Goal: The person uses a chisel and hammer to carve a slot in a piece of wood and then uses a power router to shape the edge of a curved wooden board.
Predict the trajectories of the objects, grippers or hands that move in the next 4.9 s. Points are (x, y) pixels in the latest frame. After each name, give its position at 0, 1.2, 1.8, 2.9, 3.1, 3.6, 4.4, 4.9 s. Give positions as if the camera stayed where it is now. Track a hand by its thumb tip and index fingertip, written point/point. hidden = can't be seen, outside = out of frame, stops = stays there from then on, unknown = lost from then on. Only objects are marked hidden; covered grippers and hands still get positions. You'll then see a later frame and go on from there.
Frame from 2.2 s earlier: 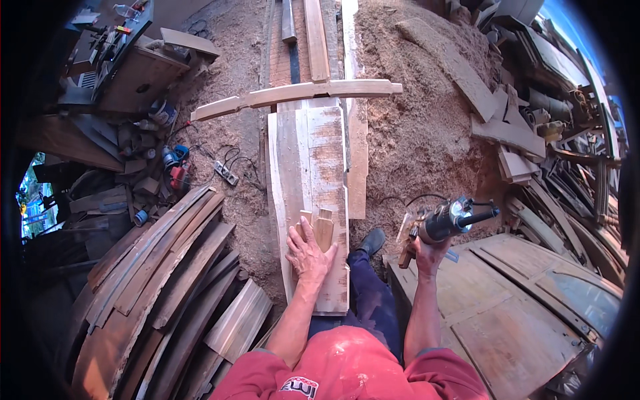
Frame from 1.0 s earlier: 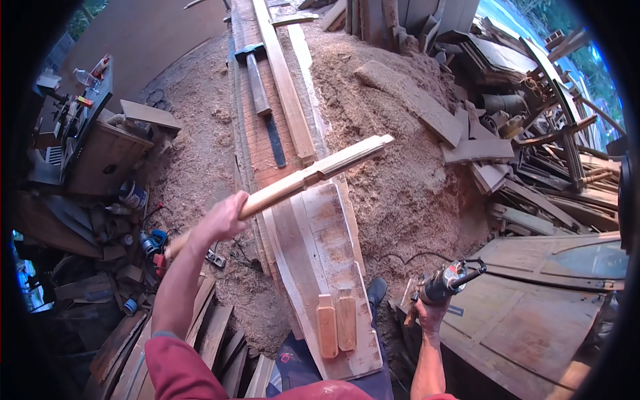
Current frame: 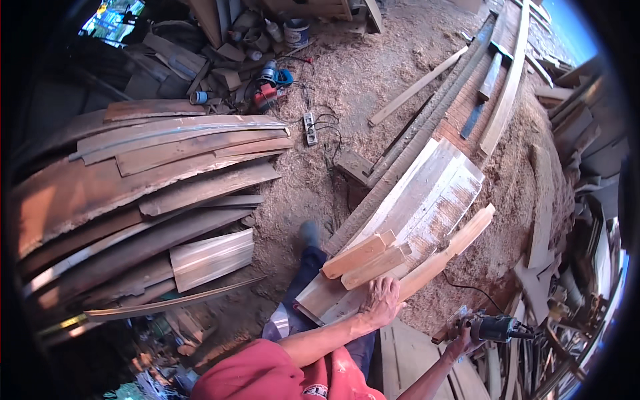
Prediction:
handheld power router: (490, 328) (384, 373) (339, 367) (377, 347) (384, 339) (406, 322) (417, 317) (458, 280)
long notched wooden rail: (428, 270) (395, 275) (389, 279) (402, 276) (403, 275) (409, 266) (425, 256) (412, 269)
left hand: (404, 305)/(397, 285) (440, 252)/(460, 232) (449, 251)/(463, 229) (446, 252)/(463, 231) (446, 250)/(462, 231) (445, 248)/(458, 222) (354, 330)/(361, 304) (352, 331)/(360, 304)
right hand: (467, 324)/(483, 320) (368, 353)/(395, 352) (336, 355)/(356, 360) (374, 329)/(394, 332) (383, 320)/(402, 320) (388, 312)/(419, 308) (392, 308)/(427, 294) (425, 270)/(439, 264)

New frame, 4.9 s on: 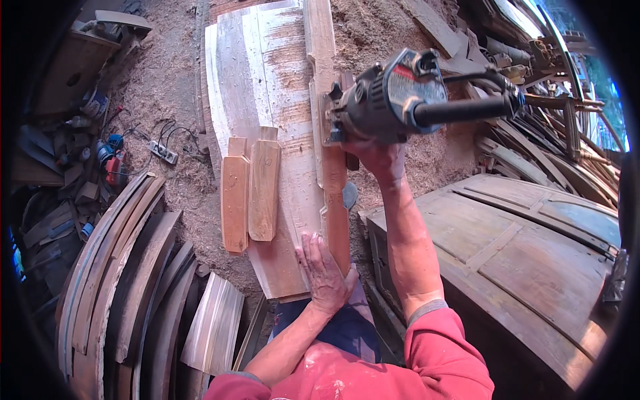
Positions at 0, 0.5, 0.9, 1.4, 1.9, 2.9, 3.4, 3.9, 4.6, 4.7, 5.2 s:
handheld power router: (382, 103) (376, 48) (371, 20) outside outside (465, 115) (413, 288) (375, 308) (374, 278) (374, 270) (368, 208)
long notched wooden rail: (330, 150) (330, 129) (332, 129) (333, 126) (328, 125) (294, 124) (312, 173) (314, 176) (320, 176) (320, 175) (321, 155)
left hand: (351, 267)/(321, 239) (352, 269)/(320, 239) (354, 270)/(321, 241) (352, 274)/(319, 243) (350, 276)/(317, 246) (337, 259)/(316, 249) (336, 110)/(300, 71) (323, 101)/(296, 65) (324, 104)/(296, 67) (327, 104)/(299, 66) (332, 105)/(299, 65)
right hand: (335, 135)/(340, 111) (330, 81)/(354, 51) (329, 48)/(363, 21) (331, 18)/outside outside (430, 112)/(455, 101) (389, 294)/(402, 252) (358, 299)/(377, 286) (349, 266)/(374, 246) (351, 257)/(377, 236) (337, 211)/(367, 170)

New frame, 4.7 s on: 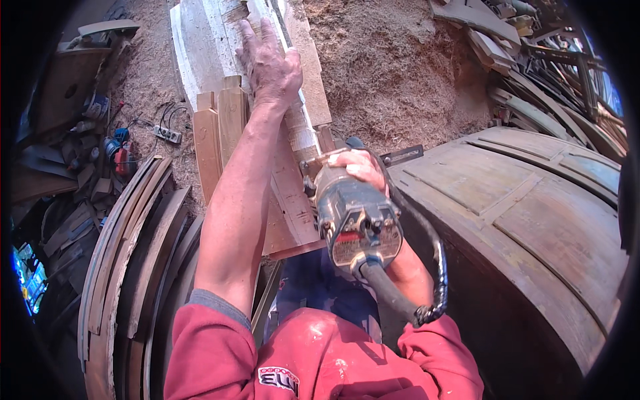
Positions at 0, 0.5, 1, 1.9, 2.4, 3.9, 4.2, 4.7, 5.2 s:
handheld power router: (353, 213) (342, 142) (374, 231) (333, 180) (322, 121) outside outside outside outside
long notched wooden rail: (298, 120) (296, 99) (300, 119) (286, 106) (275, 74) (292, 72) (292, 67) (296, 71) (295, 72)
left hand: (293, 47)/(258, 19) (299, 48)/(259, 18) (297, 48)/(255, 19) (288, 46)/(246, 20) (322, 199)/(272, 175) (335, 214)/(288, 176) (335, 216)/(289, 178) (338, 219)/(290, 181) (336, 222)/(290, 186)
right hand: (328, 200)/(349, 170) (308, 150)/(335, 100) (335, 235)/(361, 189) (314, 171)/(326, 133) (292, 135)/(315, 84) (254, 7)/outside outside outside outside

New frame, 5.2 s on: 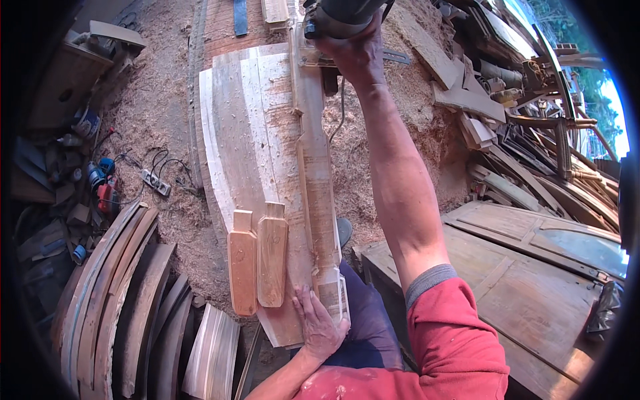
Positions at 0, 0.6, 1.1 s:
handheld power router: (343, 15) outside (433, 175)
long notched wooden rail: (317, 175) (306, 168) (307, 168)
left hand: (345, 318)/(310, 293) (343, 319)/(308, 295) (336, 212)/(293, 176)
right hand: (309, 23)/outside (302, 6)/outside (404, 190)/(425, 169)

